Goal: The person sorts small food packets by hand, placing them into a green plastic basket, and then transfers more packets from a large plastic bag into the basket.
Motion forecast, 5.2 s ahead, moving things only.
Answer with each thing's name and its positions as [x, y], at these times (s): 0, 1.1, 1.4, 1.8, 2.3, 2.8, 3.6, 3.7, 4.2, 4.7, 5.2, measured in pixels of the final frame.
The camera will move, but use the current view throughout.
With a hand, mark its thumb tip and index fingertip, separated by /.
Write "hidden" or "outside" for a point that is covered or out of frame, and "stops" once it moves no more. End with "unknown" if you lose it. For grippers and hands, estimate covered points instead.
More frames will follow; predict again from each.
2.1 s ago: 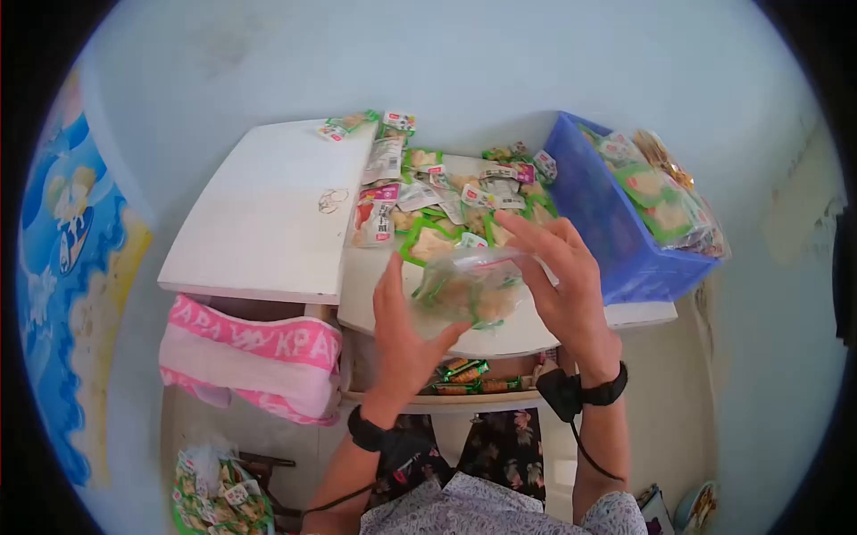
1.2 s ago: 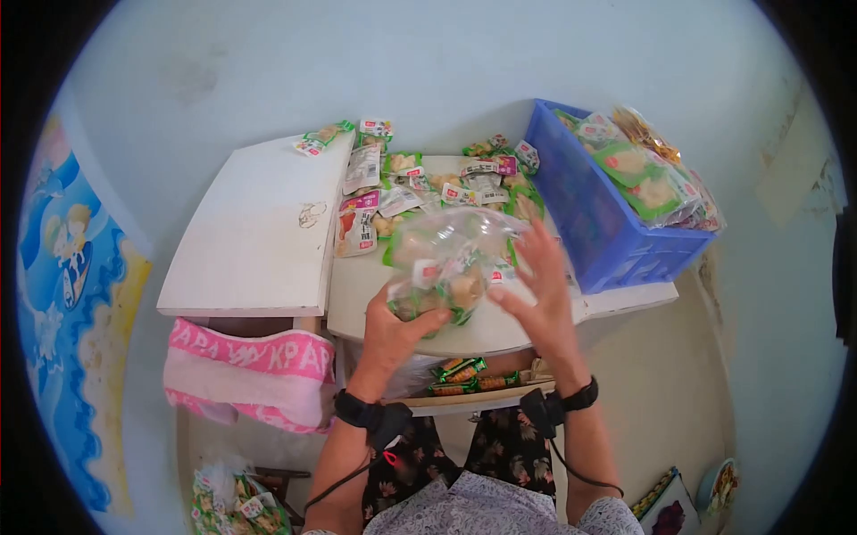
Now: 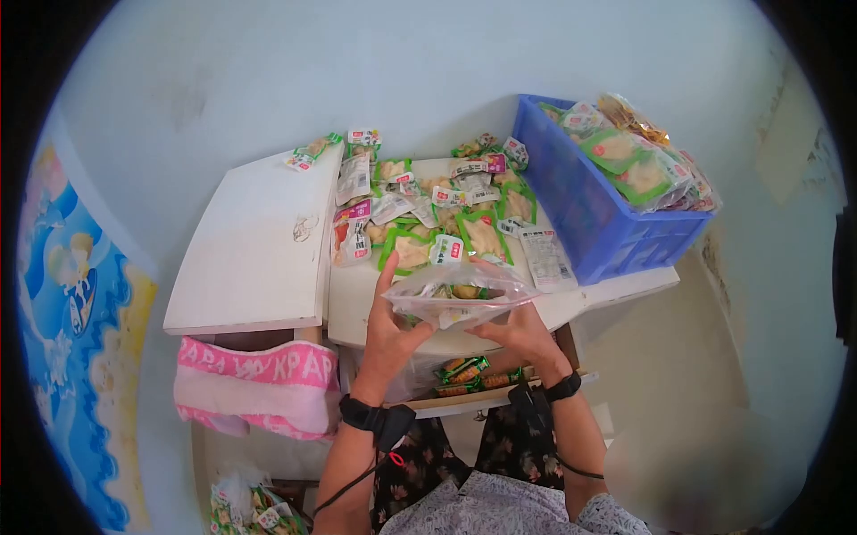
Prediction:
clear zip bag filled with snack packets: [458, 296] [453, 314] [468, 311] [455, 301] [461, 302] [468, 282] [485, 268] [479, 281] [475, 282] [468, 282] [461, 288]
left hand: [435, 322]/[399, 252] [442, 315]/[411, 259] [437, 314]/[429, 266] [431, 303]/[428, 257] [430, 293]/[423, 240] [435, 257]/[438, 218] [404, 219]/[428, 216] [400, 234]/[422, 230] [444, 295]/[416, 232] [475, 321]/[434, 274] [456, 312]/[437, 284]
right hand: [469, 329]/[474, 262] [468, 333]/[475, 255] [475, 328]/[479, 259] [485, 298]/[480, 276] [502, 289]/[495, 269] [515, 261]/[507, 247] [553, 218]/[535, 223] [539, 228]/[525, 233] [551, 233]/[537, 235] [549, 236]/[540, 239] [542, 254]/[542, 237]

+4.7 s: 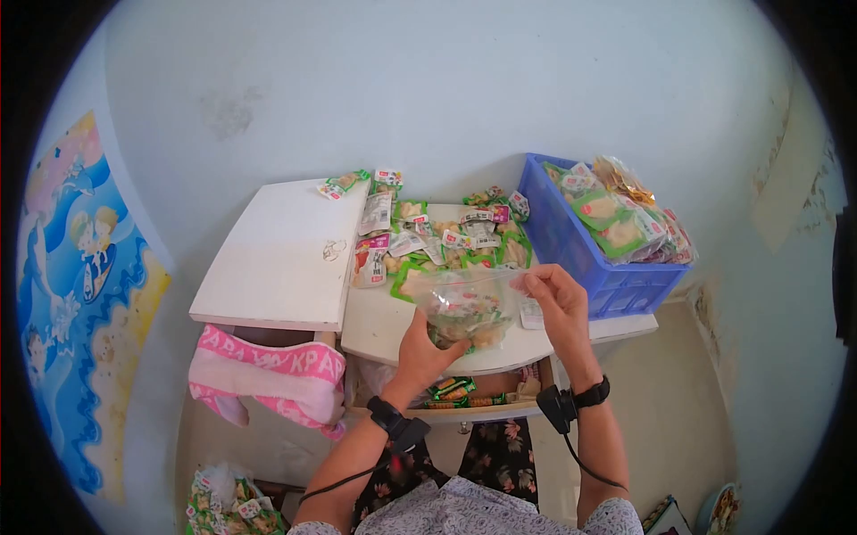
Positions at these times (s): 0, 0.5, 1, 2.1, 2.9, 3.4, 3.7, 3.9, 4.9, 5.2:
clear zip bag filled with snack packets: [465, 309] [459, 313] [466, 328] [458, 304] [476, 309] [509, 330] [514, 334] [515, 335] [491, 320] [483, 323]
left hand: [468, 343]/[439, 301] [453, 333]/[440, 309] [454, 340]/[443, 325] [451, 326]/[451, 311] [461, 299]/[460, 278] [484, 278]/[489, 264] [496, 278]/[495, 272] [494, 280]/[491, 276] [479, 283]/[477, 272] [474, 278]/[473, 272]
right hand: [530, 278]/[523, 280] [524, 291]/[526, 278] [483, 331]/[478, 313] [495, 270]/[493, 267] [509, 269]/[509, 266] [516, 279]/[521, 274] [521, 283]/[529, 283] [522, 284]/[530, 282] [520, 283]/[523, 277] [485, 280]/[487, 270]

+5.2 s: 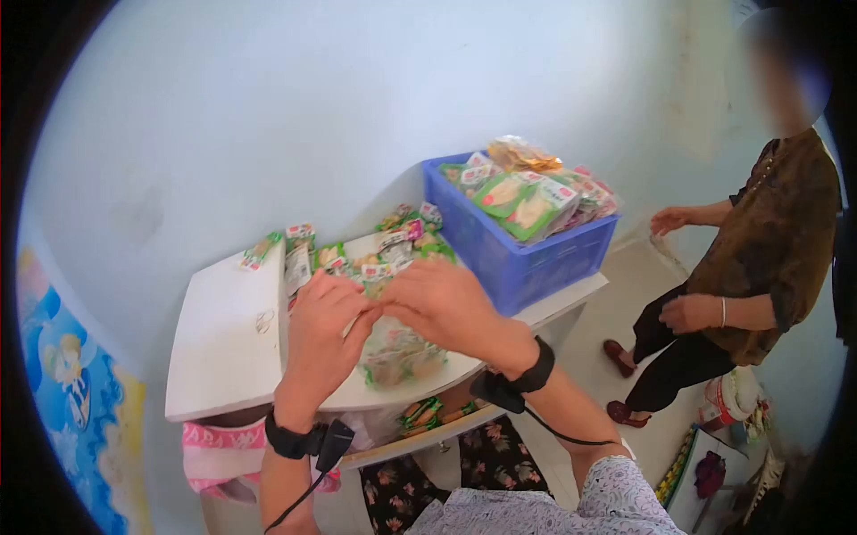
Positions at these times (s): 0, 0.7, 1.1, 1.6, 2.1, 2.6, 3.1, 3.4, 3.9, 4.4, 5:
clear zip bag filled with snack packets: [402, 350] [409, 344] [403, 342] [402, 339] [401, 341] [394, 340] [401, 349] [393, 351] [389, 336] [401, 356] [393, 360]
left hand: [380, 310]/[377, 305] [385, 313]/[382, 308] [363, 325]/[337, 280] [407, 365]/[367, 333] [396, 364]/[385, 338] [382, 356]/[374, 341] [377, 355]/[368, 333] [380, 353]/[379, 341] [368, 349]/[336, 314] [373, 363]/[370, 346] [385, 375]/[376, 359]
right hand: [391, 309]/[389, 298] [461, 302]/[461, 291] [436, 324]/[426, 324] [435, 323]/[422, 325] [419, 325]/[412, 323] [417, 336]/[418, 318] [418, 348]/[414, 331] [417, 336]/[409, 327] [418, 308]/[429, 323] [425, 333]/[438, 338] [402, 355]/[394, 340]

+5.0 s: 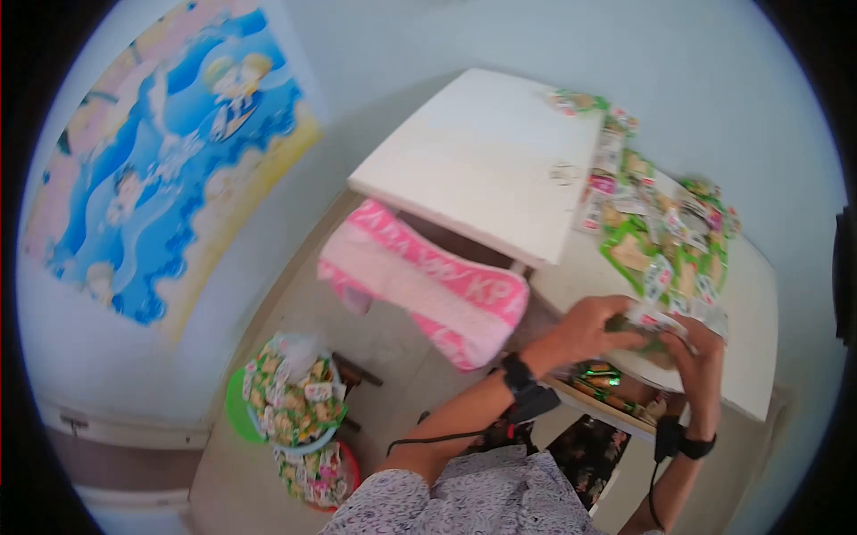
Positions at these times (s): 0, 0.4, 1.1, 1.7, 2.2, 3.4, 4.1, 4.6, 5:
clear zip bag filled with snack packets: [653, 334] [664, 330] [668, 314] [658, 305] hidden [685, 298] [641, 310] [632, 335] [668, 423]
green plastic basket: [241, 404] [241, 404] [241, 404] [241, 404] [241, 404] [206, 447] [237, 257] [517, 87] [768, 270]
left hand: [635, 340]/[636, 315] [633, 350]/[631, 315] [566, 392]/[577, 339] [250, 417]/[249, 411] [278, 455]/[280, 453] [252, 471]/[245, 467] [225, 371]/[221, 355] [330, 194]/[343, 147] [741, 238]/[743, 228]
right hand: [667, 340]/[670, 319] [679, 332]/[678, 319] [687, 318]/[686, 300] [673, 320]/[676, 308] [684, 307]/[685, 294] [698, 307]/[695, 287] [670, 321]/[674, 310] [675, 353]/[685, 340] [703, 446]/[718, 430]

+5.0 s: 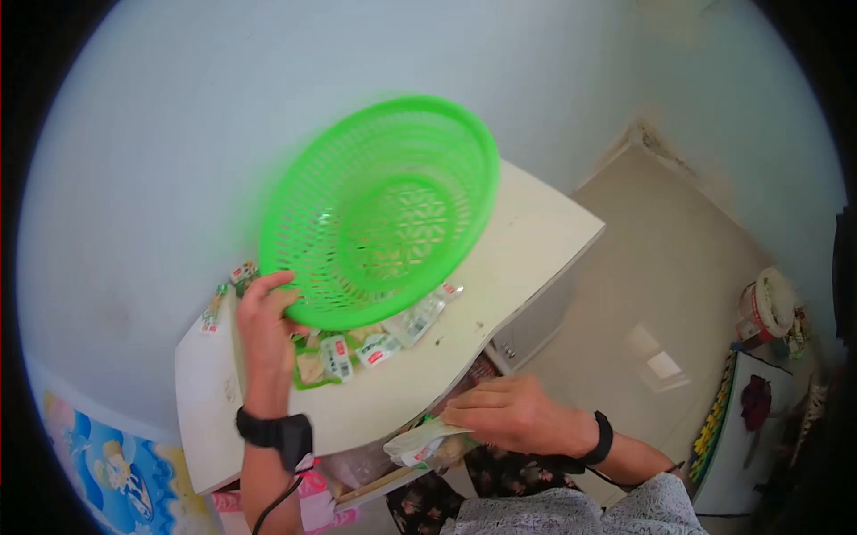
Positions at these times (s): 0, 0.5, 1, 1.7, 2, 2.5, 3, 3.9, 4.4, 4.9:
clear zip bag filled with snack packets: [431, 445] [570, 198] [557, 174] [545, 170] stops
green plastic basket: [380, 214] [519, 211] [524, 212] [516, 208] [502, 200] stops
empty clear zip bag: hidden hidden hidden hidden hidden [356, 462] [356, 462] [357, 472] [294, 496] [352, 482]
empty clear zip bag: hidden hidden hidden hidden hidden [369, 457] [369, 457] [380, 463] [422, 441] [336, 478]
left hand: [288, 290]/[288, 275] [451, 257]/[451, 246] [466, 252]/[462, 243] [447, 245]/[443, 240] [428, 249]/[415, 235] [326, 492]/[323, 483] [348, 488]/[329, 480] [331, 496]/[330, 488] [258, 521]/[260, 515] [308, 517]/[302, 509]
right hand: [472, 432]/[454, 417] [606, 179]/[610, 174] [562, 152]/[568, 153] [574, 211]/[565, 201] [533, 356]/[525, 351] [462, 436]/[457, 433] [407, 478]/[396, 476] [387, 482]/[379, 466] [471, 431]/[451, 424] [392, 512]/[349, 486]

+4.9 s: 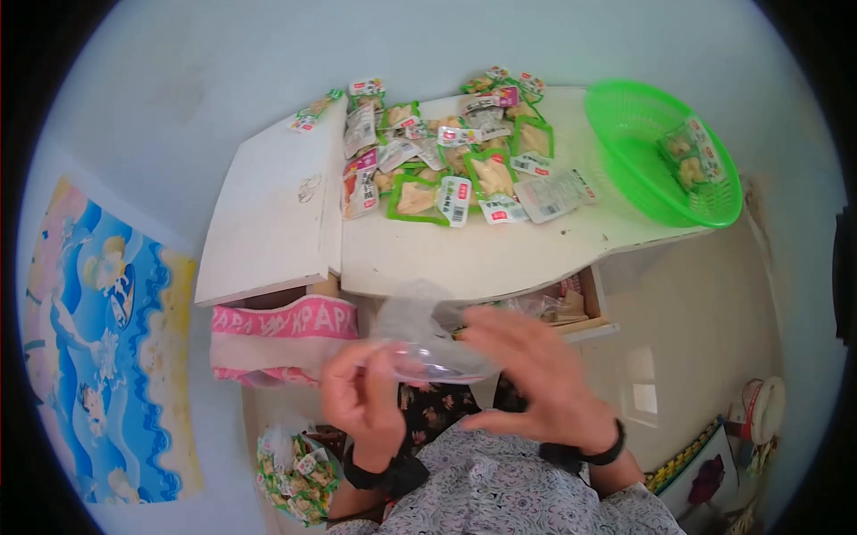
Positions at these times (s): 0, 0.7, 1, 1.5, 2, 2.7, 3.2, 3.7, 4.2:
empty clear zip bag: [422, 337] [476, 349] [475, 316] [468, 309] [454, 281] [438, 276] [457, 284] [447, 289] [428, 275]
green-edged snack packet: [494, 181] [494, 181] [494, 181] [494, 181] [494, 181] [494, 181] [494, 181] [494, 181] [505, 166]
left hand: [381, 361]/[379, 348] [420, 385]/[415, 354] [390, 324]/[393, 304] [382, 314]/[382, 311] [474, 269]/[471, 264] [477, 258]/[479, 265] [461, 266]/[463, 270] [430, 266]/[422, 262] [417, 272]/[409, 266]
right hand: [494, 382]/[480, 330] [540, 337]/[535, 335] [546, 310]/[543, 317] [551, 304]/[552, 311] [488, 262]/[496, 251] [496, 275]/[499, 257] [498, 263]/[499, 248] [504, 221]/[506, 202] [506, 213]/[473, 189]

